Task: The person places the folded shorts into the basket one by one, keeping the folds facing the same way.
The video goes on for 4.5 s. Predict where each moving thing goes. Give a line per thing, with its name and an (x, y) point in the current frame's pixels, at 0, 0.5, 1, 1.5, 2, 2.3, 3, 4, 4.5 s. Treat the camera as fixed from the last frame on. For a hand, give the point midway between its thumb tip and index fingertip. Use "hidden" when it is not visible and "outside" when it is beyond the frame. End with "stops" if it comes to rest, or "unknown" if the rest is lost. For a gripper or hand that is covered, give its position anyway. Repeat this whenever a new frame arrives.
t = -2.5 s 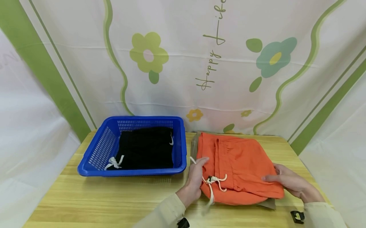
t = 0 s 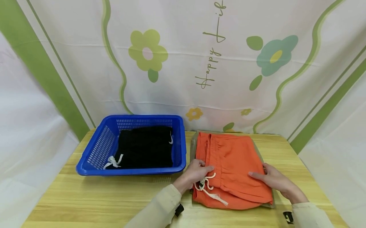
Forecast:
left hand: (208, 170) (207, 169) (208, 167) (208, 168) (209, 168) (208, 168) (209, 172) (215, 167) (215, 167)
right hand: (255, 170) (254, 167) (232, 176) (210, 195) (211, 200) (225, 200) (214, 202) (228, 182) (218, 188)

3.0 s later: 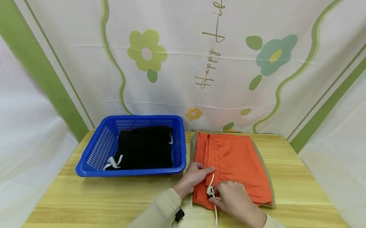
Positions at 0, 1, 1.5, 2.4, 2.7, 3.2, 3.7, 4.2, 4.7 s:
left hand: (209, 172) (215, 167) (215, 168) (205, 162) (207, 164) (216, 166) (217, 164) (213, 160) (220, 162)
right hand: (214, 203) (228, 182) (218, 188) (257, 165) (258, 168) (253, 165) stops

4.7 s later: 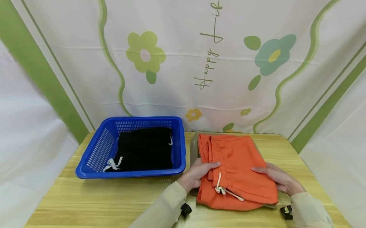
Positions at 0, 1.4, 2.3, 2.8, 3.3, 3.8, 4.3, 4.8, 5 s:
orange shorts: (236, 170) (238, 174) (237, 174) (237, 166) (229, 156) (217, 150) (200, 145) (179, 138) (169, 135)
left hand: (220, 163) (214, 163) (215, 160) (213, 152) (203, 144) (188, 138) (171, 133) (150, 126) (142, 123)
right hand: (254, 168) (257, 162) (254, 164) (259, 150) (258, 140) (249, 132) (232, 126) (209, 116) (200, 113)

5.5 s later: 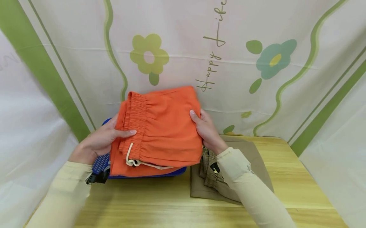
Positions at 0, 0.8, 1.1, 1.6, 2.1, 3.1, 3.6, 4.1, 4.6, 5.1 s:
orange shorts: (159, 130) (144, 131) (141, 134) (139, 138) (140, 142) (144, 143) stops
left hand: (132, 117) (118, 117) (117, 120) (117, 126) (121, 131) (118, 140) (116, 140) (131, 137) (137, 151) (132, 152)
right hand: (189, 109) (172, 111) (169, 115) (166, 122) (165, 133) (170, 142) (170, 140) (162, 147) (163, 151) (164, 151)

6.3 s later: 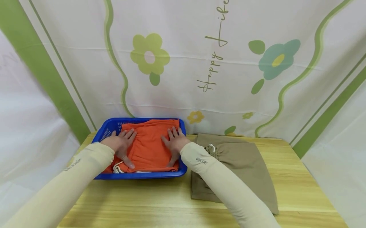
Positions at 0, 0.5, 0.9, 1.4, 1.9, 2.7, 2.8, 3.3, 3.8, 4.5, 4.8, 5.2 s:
right hand: (163, 152) (162, 152) (161, 153) (158, 151) (154, 150) (157, 154) unknown

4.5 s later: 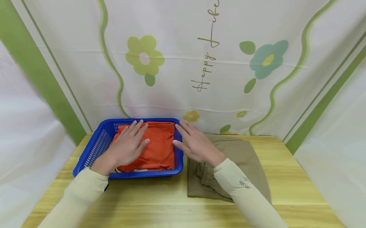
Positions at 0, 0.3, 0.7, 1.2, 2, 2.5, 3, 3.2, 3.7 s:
khaki shorts: (232, 160) (232, 160) (232, 160) (232, 160) (232, 160) (232, 160) (228, 168) (228, 168) (230, 170)
left hand: (147, 133) (162, 141) (181, 150) (203, 160) (208, 164) (202, 162) (201, 162) (201, 163) (209, 168)
right hand: (175, 134) (193, 139) (212, 144) (234, 149) (253, 158) (252, 163) (245, 169) stops

